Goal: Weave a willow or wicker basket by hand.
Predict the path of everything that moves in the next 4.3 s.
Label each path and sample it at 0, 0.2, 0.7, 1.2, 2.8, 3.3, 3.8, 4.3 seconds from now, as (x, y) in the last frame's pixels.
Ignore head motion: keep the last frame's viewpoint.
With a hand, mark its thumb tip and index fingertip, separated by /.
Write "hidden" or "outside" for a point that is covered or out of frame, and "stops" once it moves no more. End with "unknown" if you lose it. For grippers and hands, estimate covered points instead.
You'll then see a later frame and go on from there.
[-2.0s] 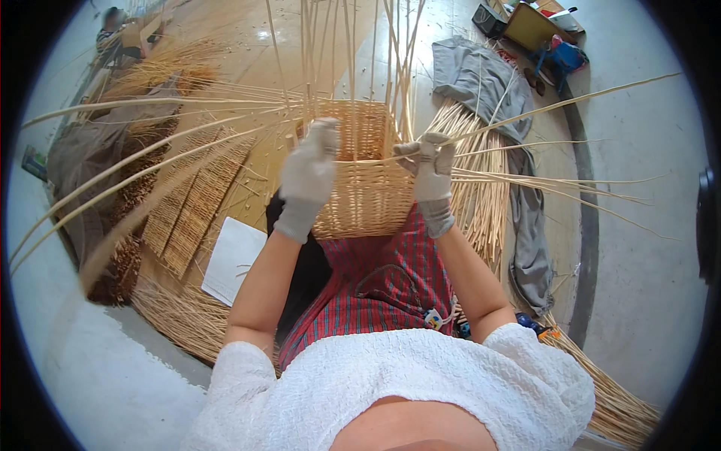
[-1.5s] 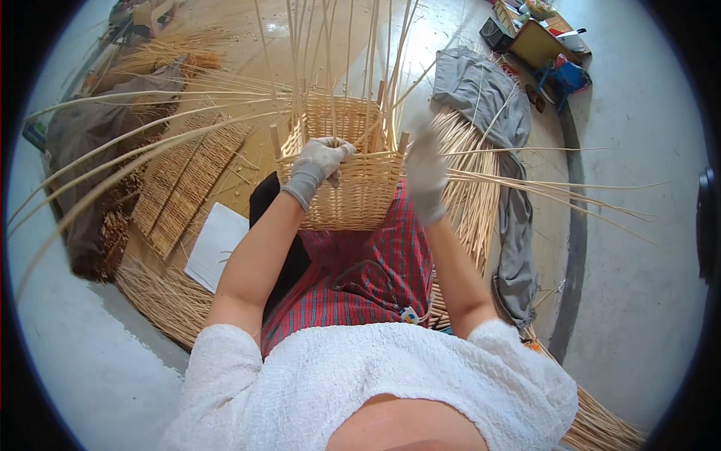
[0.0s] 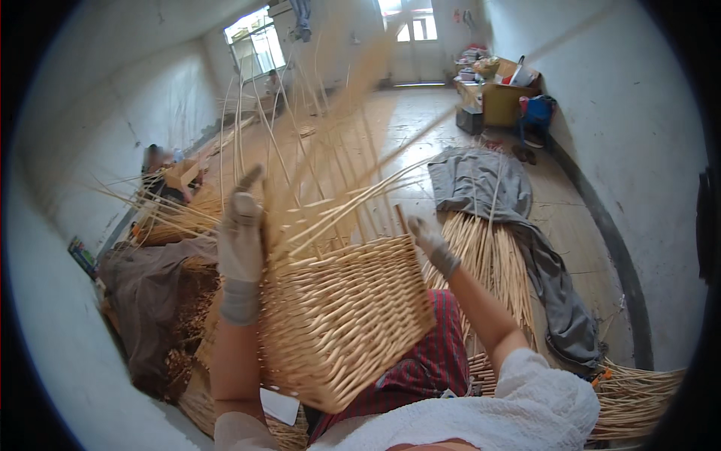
partly woven wicker basket: (338, 304) (315, 309) (353, 261) (354, 285) (349, 305) (342, 308) (342, 310) (348, 306)
left hand: (258, 199)/(253, 172) (141, 191)/(174, 169) (245, 207)/(265, 191) (271, 243)/(281, 238) (274, 329)/(272, 322) (370, 296)/(367, 289) (370, 295)/(355, 268) (296, 328)/(284, 320)
right hand: (404, 234)/(408, 215) (396, 155)/(362, 163) (422, 173)/(410, 183) (399, 223)/(393, 226) (392, 266)/(392, 260) (375, 276)/(380, 279) (382, 285)/(382, 269) (402, 272)/(408, 257)

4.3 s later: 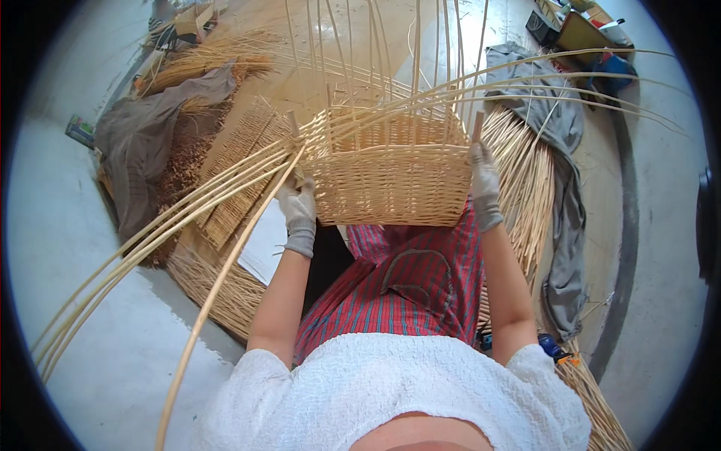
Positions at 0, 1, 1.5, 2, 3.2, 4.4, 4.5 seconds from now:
long willow strand: hidden (367, 179) (436, 177) (313, 95) (495, 156) (496, 162) (504, 162)
left hand: (318, 179)/(305, 165) (309, 191)/(299, 167) (350, 164)/(343, 163) (361, 169)/(352, 167) (357, 152)/(344, 160) (438, 162)/(432, 152) (437, 166)/(430, 151)
right hand: (466, 155)/(476, 140) (407, 172)/(403, 179) (442, 166)/(421, 179) (305, 72)/(313, 65) (442, 163)/(446, 157) (499, 149)/(497, 147) (500, 151)/(497, 148)

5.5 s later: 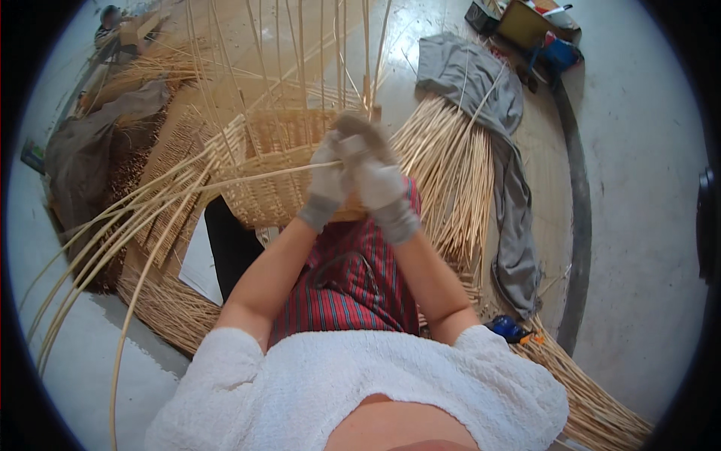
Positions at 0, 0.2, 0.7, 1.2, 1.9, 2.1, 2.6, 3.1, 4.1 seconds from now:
partly woven wicker basket: (295, 169) (312, 165) (302, 163) (299, 161) (299, 161) (299, 161) (296, 158) (297, 158) (305, 159)
long willow strand: (287, 171) (266, 162) hidden hidden hidden hidden hidden hidden hidden
long willow strand: hidden hidden hidden (231, 287) (232, 249) (287, 173) (390, 140) (404, 141) (433, 143)
left hand: (362, 153)/(351, 123) (297, 141)/(306, 134) (361, 157)/(361, 128) (217, 223)/(213, 214) (186, 163)/(185, 138) (157, 162)/(168, 143) (250, 164)/(232, 138) (257, 168)/(230, 141) (291, 154)/(293, 154)
right hand: (355, 144)/(362, 121) (376, 126)/(377, 117) (390, 147)/(395, 144) (287, 214)/(290, 191) (218, 322)/(229, 305) (326, 128)/(319, 162) (336, 146)/(335, 137) (268, 137)/(265, 126) (352, 142)/(357, 133)

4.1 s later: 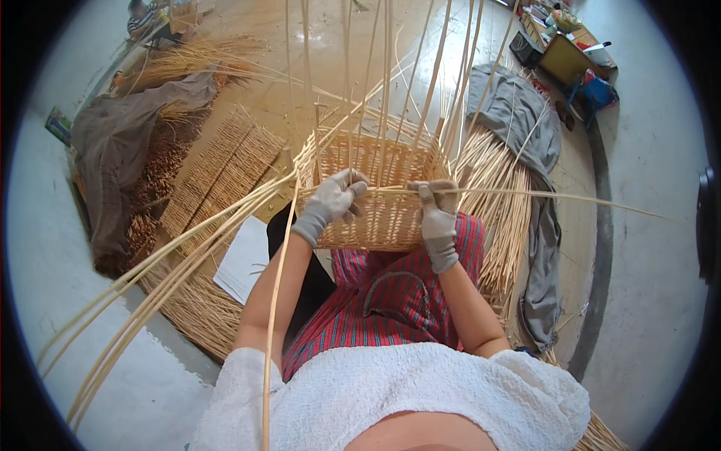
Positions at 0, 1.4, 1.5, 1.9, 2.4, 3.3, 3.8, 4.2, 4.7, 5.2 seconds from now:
partly woven wicker basket: (374, 189) (373, 193) (373, 191) (373, 190) (390, 189) (374, 192) (379, 189) (385, 191) (377, 194) (362, 185)
long willow strand: (496, 192) (438, 161) (481, 200) (502, 199) (517, 202) (517, 202) (517, 202) (517, 202) hidden hidden
long willow strand: hidden hidden hidden hidden hidden (388, 180) (443, 181) (359, 154) (474, 196) (497, 189)
left hand: (362, 184)/(362, 183) (411, 177)/(404, 191) (415, 183)/(406, 191) (314, 208)/(298, 198) (314, 212)/(303, 188) (308, 216)/(294, 191) (342, 187)/(336, 169) (345, 177)/(341, 187) (344, 174)/(329, 179) (383, 177)/(379, 176)
right hand: (426, 183)/(431, 175) (467, 125)/(476, 99) (493, 192)/(492, 183) (426, 205)/(430, 189) (326, 131)/(349, 134) (390, 184)/(364, 187) (396, 184)/(404, 179) (347, 113)/(352, 78) (429, 191)/(418, 188) (444, 183)/(446, 180)

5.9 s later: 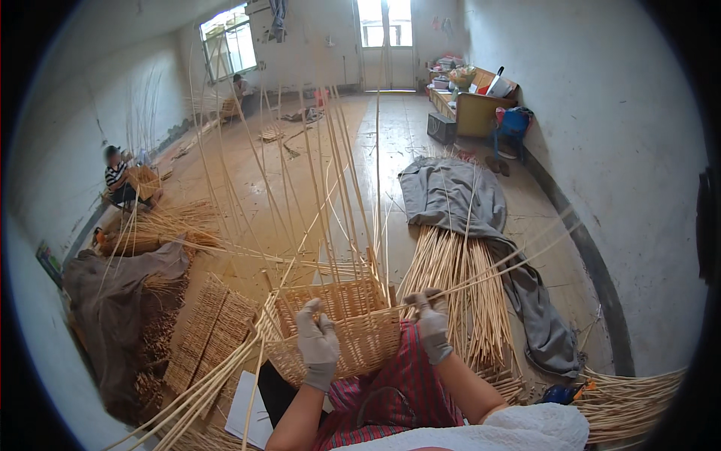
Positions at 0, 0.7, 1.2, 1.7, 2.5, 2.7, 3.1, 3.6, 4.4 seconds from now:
partly woven wicker basket: (335, 327) (327, 337) (326, 329) (317, 334) (328, 331) (326, 330) (324, 331) (335, 337) (330, 330)
long willow strand: (473, 280) (355, 230) (462, 231) (278, 369) hidden hidden hidden hidden hidden
left hand: (324, 314)/(316, 302) (368, 318)/(367, 316) (385, 317)/(370, 291) (369, 308)/(372, 295) (354, 329)/(350, 303) (350, 335)/(347, 315) (351, 332)/(346, 317) (285, 370)/(273, 361) (276, 366)/(265, 355)
right hand: (421, 292)/(423, 290) (368, 239)/(362, 224) (444, 261)/(446, 245) (378, 310)/(378, 289) (380, 295)/(386, 278) (372, 314)/(381, 293) (367, 323)/(383, 306) (383, 323)/(396, 309) (393, 330)/(393, 308)

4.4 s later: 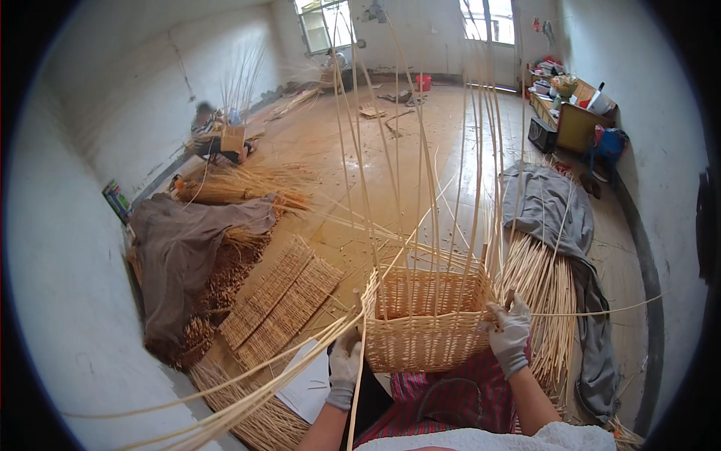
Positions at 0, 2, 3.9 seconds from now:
left hand: (362, 341)/(352, 328) (316, 307)/(335, 301) (377, 333)/(366, 321)
right hand: (485, 328)/(492, 307) (437, 326)/(452, 331) (469, 294)/(472, 278)

